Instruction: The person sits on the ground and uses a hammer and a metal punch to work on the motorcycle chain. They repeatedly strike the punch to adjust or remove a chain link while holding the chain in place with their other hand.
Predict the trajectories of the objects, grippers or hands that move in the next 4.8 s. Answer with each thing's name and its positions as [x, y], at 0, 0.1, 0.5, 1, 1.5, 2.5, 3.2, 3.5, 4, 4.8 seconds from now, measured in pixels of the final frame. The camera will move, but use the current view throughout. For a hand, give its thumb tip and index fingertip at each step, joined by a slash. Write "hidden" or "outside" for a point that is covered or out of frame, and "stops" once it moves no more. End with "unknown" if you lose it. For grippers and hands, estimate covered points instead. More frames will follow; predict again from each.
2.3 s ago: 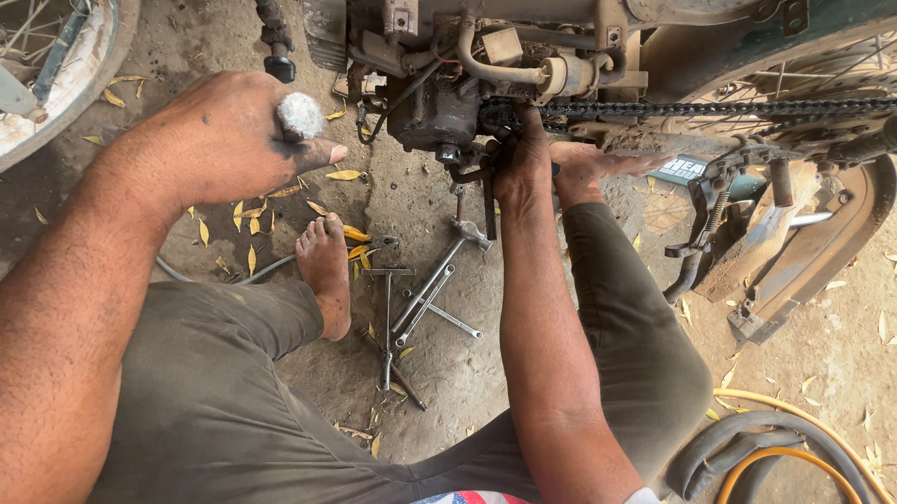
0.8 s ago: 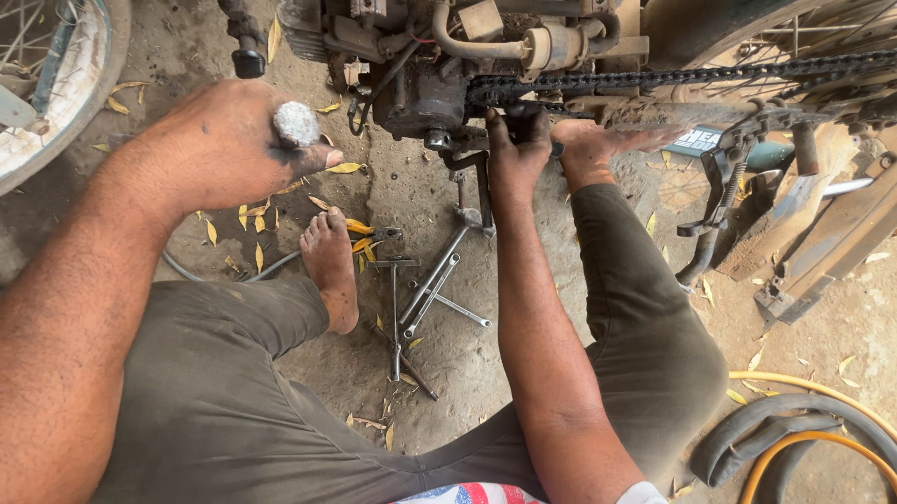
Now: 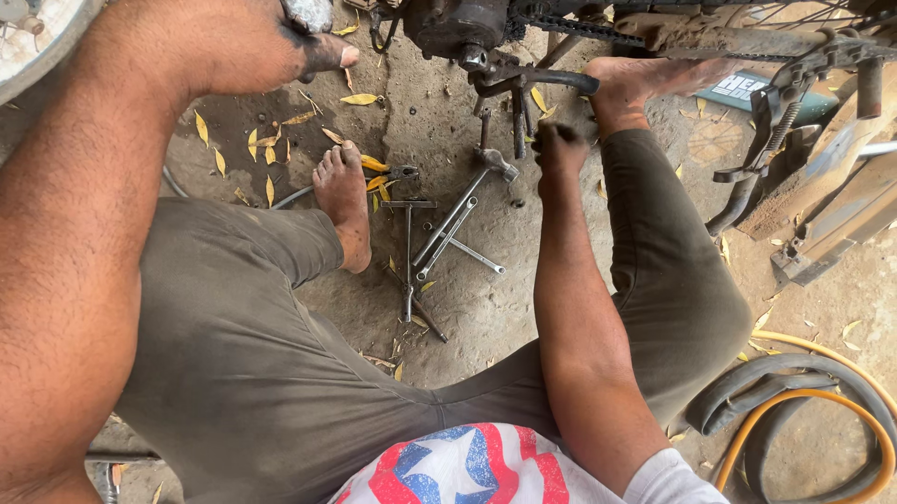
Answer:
metal punch with teal shaft and flattened head: [307, 14] [304, 17] [314, 19] [319, 22] [324, 24] [331, 27] [349, 53] [387, 61] [340, 76] [344, 83]
black motorcycle drive chain: [575, 27] [575, 27] [546, 17] hidden hidden outside [663, 25] stops
small black sprocket: [558, 137] [550, 125] [556, 38] [525, 39] [527, 36] [531, 25] [534, 12] stops
left hand: [341, 47]/[295, 48] [341, 47]/[294, 44] [333, 47]/[300, 35] [348, 49]/[299, 45] [354, 53]/[300, 41] [371, 72]/[332, 52] [430, 103]/[399, 81] [421, 105]/[383, 81] [373, 117]/[336, 99] [377, 125]/[334, 104]
right hand: [539, 113]/[539, 115] [549, 88]/[545, 92] [599, 2]/[573, 11] outside outside outside [470, 141]/[500, 85] [467, 176]/[503, 146] [463, 176]/[498, 145] [477, 179]/[499, 157]

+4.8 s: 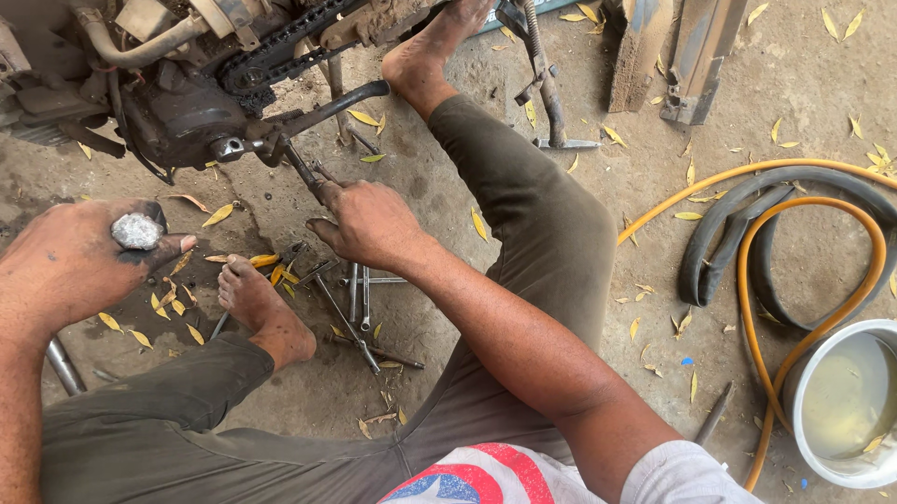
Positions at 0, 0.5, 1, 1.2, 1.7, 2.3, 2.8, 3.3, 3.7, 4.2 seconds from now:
metal punch with teal shaft and flattened head: [136, 232] [139, 234] [147, 236] [148, 238] [200, 246] [407, 110] [450, 77] [444, 79] [443, 82] [444, 88]
left hand: [189, 246]/[145, 251] [189, 249]/[147, 256] [199, 252]/[152, 265] [200, 252]/[160, 259] [238, 258]/[210, 236] [279, 252]/[247, 189] [240, 261]/[215, 209] [252, 262]/[222, 221] [240, 268]/[211, 226] [242, 270]/[227, 218]
right hand: [314, 230]/[327, 198] [312, 231]/[334, 204] [306, 231]/[329, 196] [306, 232]/[330, 195] [287, 222]/[303, 232] [390, 95]/[385, 104] [416, 35]/[410, 53] [418, 37]/[427, 69] [425, 32]/[430, 67] [425, 41]/[432, 76]

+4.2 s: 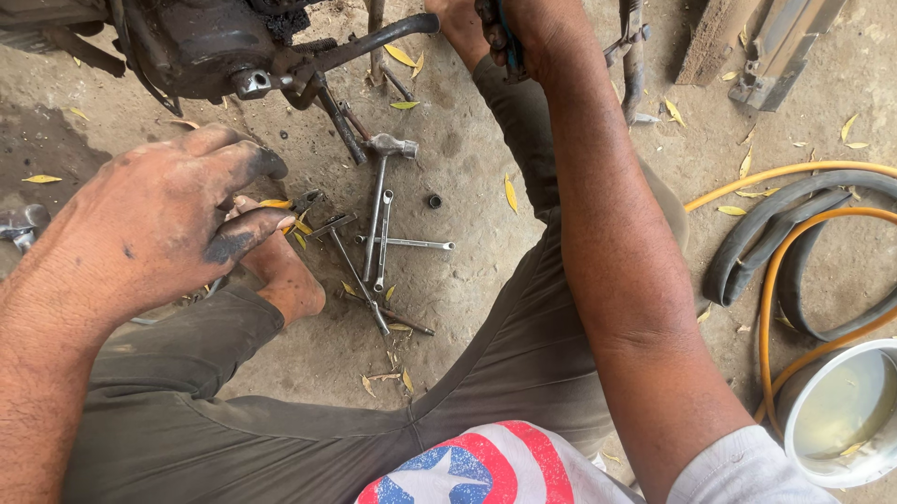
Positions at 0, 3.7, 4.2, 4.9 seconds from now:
left hand: [263, 231]/[247, 168] [273, 229]/[248, 186] [273, 233]/[238, 189] [257, 242]/[238, 198]
right hand: outside/[493, 13] [371, 46]/[381, 72] [451, 5]/[444, 39] [481, 8]/[470, 32]

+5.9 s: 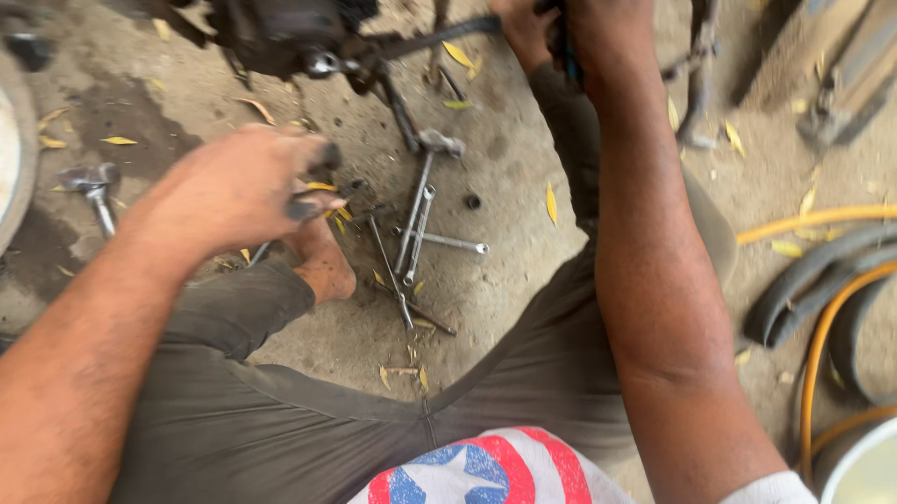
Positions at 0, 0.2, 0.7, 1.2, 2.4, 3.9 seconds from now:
metal punch with teal shaft and flattened head: hidden outside outside outside outside [554, 37]
left hand: [332, 210]/[308, 167] [338, 209]/[319, 163] [344, 203]/[323, 166] [339, 202]/[325, 162] [329, 214]/[324, 168] [323, 215]/[304, 180]

